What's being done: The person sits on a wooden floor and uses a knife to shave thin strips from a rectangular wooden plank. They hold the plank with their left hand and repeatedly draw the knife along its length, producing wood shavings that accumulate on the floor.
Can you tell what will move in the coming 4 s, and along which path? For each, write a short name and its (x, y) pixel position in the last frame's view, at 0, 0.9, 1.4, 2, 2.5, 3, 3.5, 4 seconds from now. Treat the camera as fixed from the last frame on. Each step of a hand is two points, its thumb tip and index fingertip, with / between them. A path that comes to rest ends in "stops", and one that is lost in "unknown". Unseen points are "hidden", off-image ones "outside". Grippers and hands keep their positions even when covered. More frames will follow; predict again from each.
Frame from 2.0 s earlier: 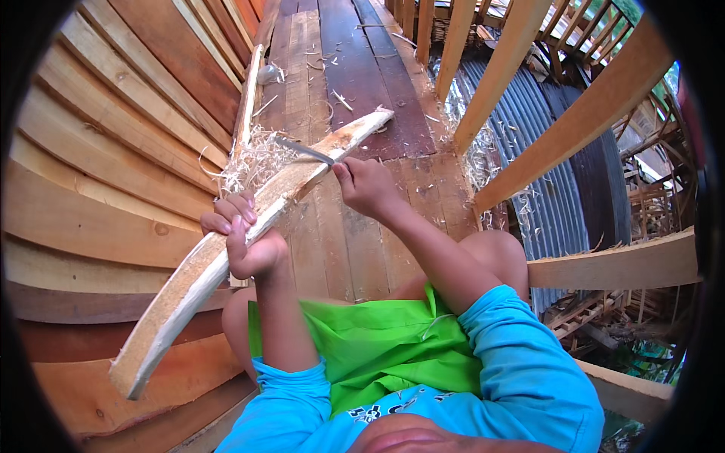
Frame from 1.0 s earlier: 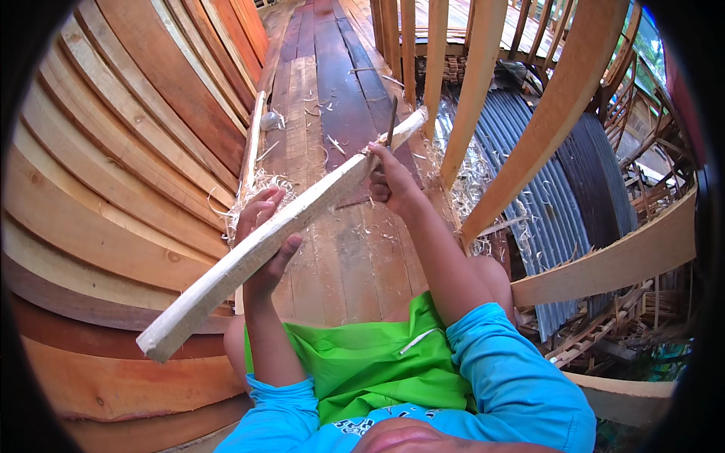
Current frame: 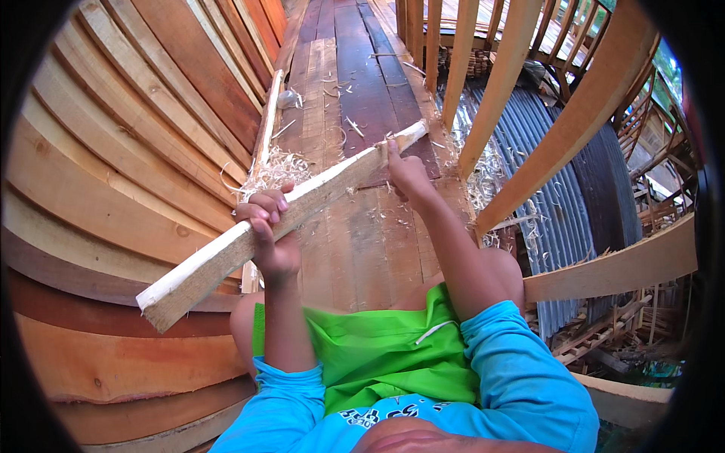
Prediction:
pale wooden plank with rough brown face: (304, 202) (299, 209) (308, 205) (320, 204) (309, 203) (312, 201) (320, 200) (312, 203)
metal knife: (387, 147) (309, 190) (378, 156) (380, 151) (394, 138) (375, 139) (376, 143) (386, 147)
left hand: (254, 228)/(263, 220) (250, 243)/(254, 244) (259, 237)/(262, 239) (277, 242)/(277, 243) (260, 240)/(262, 241) (264, 246)/(263, 245) (273, 246)/(274, 246) (264, 243)/(264, 244)
right hand: (391, 145)/(388, 174) (357, 177)/(365, 201) (395, 153)/(396, 174) (406, 150)/(410, 164) (398, 135)/(398, 150) (379, 147)/(386, 167) (383, 149)/(398, 171) (394, 149)/(407, 169)

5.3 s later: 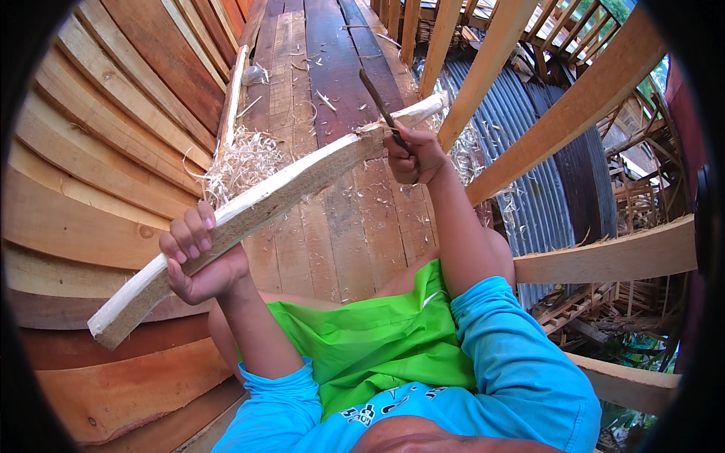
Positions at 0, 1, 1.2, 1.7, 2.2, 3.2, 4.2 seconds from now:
pale wooden plank with rough brown face: (283, 190) (282, 185) (281, 185) (275, 189) (287, 191) (313, 177) (344, 154)
metal knife: (385, 114) (510, 119) (472, 135) (376, 130) (357, 115) (406, 99) (402, 94)
left hand: (172, 264)/(179, 260) (172, 253)/(182, 249) (172, 252)/(183, 249) (177, 250)/(184, 249) (238, 254)/(232, 241) (244, 329)/(230, 264) (320, 244)/(293, 233)
right hand: (400, 122)/(410, 153) (502, 110)/(491, 118) (486, 118)/(503, 131) (371, 128)/(373, 130) (342, 136)/(361, 158) (387, 109)/(389, 124) (386, 108)/(386, 128)

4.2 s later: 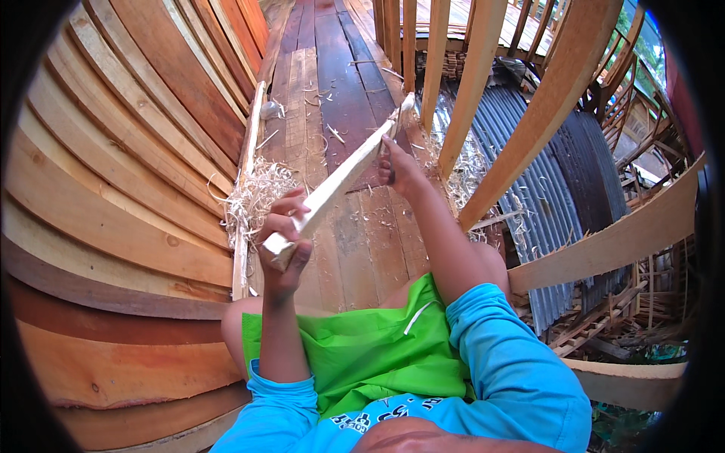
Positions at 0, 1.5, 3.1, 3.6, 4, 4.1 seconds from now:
metal knife: (397, 125) (378, 132) (313, 226) (313, 211) (289, 233) (309, 214)
left hand: (313, 246)/(293, 238) (302, 236)/(324, 219) (301, 227)/(324, 229) (294, 220)/(316, 221) (295, 230)/(315, 229) (302, 228)/(321, 226)
right hand: (383, 137)/(385, 156) (359, 153)/(369, 164) (345, 204)/(359, 225) (347, 193)/(361, 212) (332, 204)/(348, 225) (337, 188)/(351, 208)

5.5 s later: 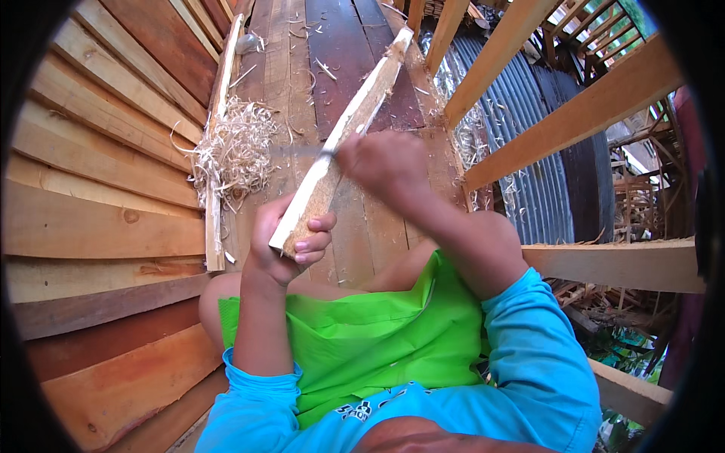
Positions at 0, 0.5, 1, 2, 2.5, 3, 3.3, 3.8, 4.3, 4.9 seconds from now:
pale wooden plank with rough brown face: (347, 133) (342, 131) (346, 133) (339, 137) (335, 136) (347, 131) (338, 130) (335, 126) (318, 128) (340, 129)
metal knife: (315, 153) (321, 126) (325, 117) (317, 142) (322, 138) (386, 93) (355, 108) (348, 121) (333, 128) (327, 118)
left hand: (300, 193)/(324, 194) (298, 193)/(324, 186) (294, 183)/(324, 182) (286, 190)/(319, 189) (284, 185)/(316, 187) (287, 189)/(321, 190) (278, 186)/(312, 185) (276, 180)/(306, 179) (272, 191)/(305, 188) (285, 189)/(319, 189)
right hand: (349, 139)/(371, 167) (358, 123)/(374, 149) (369, 111)/(382, 138) (358, 124)/(375, 143) (355, 122)/(369, 144) (405, 95)/(406, 114) (381, 109)/(386, 138) (381, 107)/(388, 133) (365, 112)/(376, 139) (358, 126)/(373, 144)

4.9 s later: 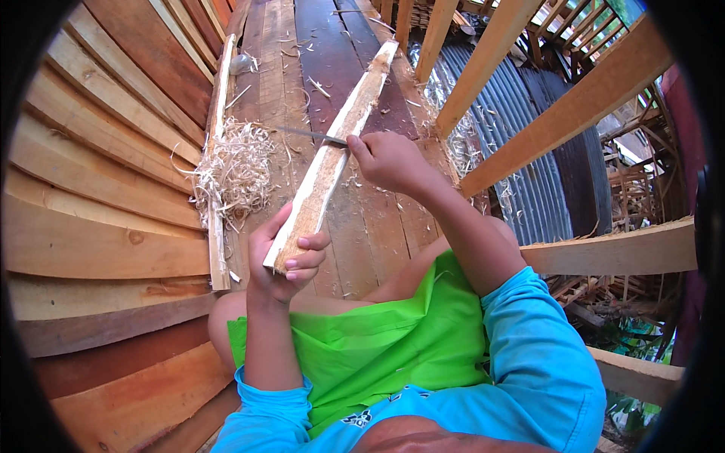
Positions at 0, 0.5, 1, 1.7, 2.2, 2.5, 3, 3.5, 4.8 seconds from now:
pale wooden plank with rough brown face: (336, 147) (350, 135) (322, 135) (320, 140) (311, 142) (313, 143) (321, 139) stops
metal knife: (323, 137) (342, 149) (299, 157) (330, 127) (280, 185) (279, 184) (340, 132) (354, 116) (356, 121)
left hand: (287, 208)/(320, 205) (277, 197)/(324, 183) (227, 220)/(245, 233) (231, 219)/(245, 240) (224, 226)/(237, 245) (223, 225)/(238, 246) (229, 219)/(242, 240) (235, 219)/(248, 240) (240, 218)/(250, 237)
right hand: (353, 143)/(368, 159) (373, 155)/(378, 161) (334, 151)/(346, 179) (363, 119)/(368, 142) (317, 163)/(336, 183) (317, 164)/(332, 185) (359, 129)/(361, 154) (374, 119)/(369, 142) (360, 130)/(368, 144)

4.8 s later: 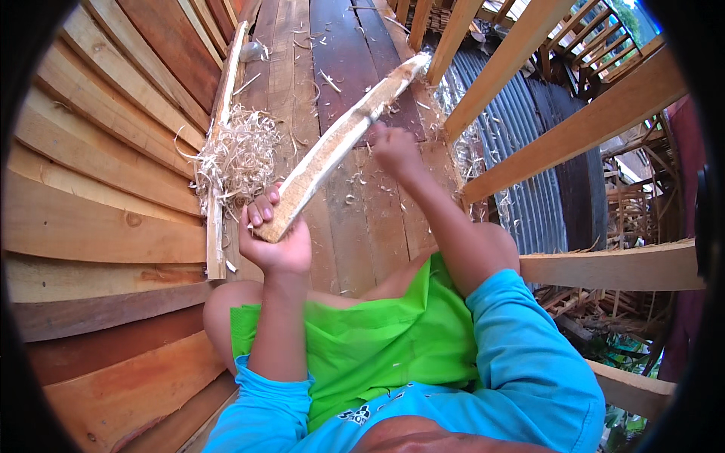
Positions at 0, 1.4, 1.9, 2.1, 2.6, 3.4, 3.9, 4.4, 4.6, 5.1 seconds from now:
metal knife: (368, 119) (355, 125) (309, 152) (339, 137) (331, 135) (324, 152) (321, 149) (387, 102) (363, 121) (300, 172)
left hand: (245, 208)/(255, 227) (260, 196)/(264, 206) (249, 200)/(254, 215) (248, 192)/(257, 209) (256, 192)/(263, 207) (243, 201)/(248, 216) (247, 198)/(251, 212) (245, 197)/(252, 214) (252, 198)/(251, 214) (251, 206)/(253, 212)
right hand: (371, 128)/(377, 143) (372, 136)/(375, 150) (341, 164)/(352, 174) (350, 149)/(362, 164) (356, 150)/(367, 165) (340, 164)/(351, 174) (348, 163)/(354, 175) (392, 113)/(393, 122) (371, 130)/(372, 138) (333, 165)/(340, 187)

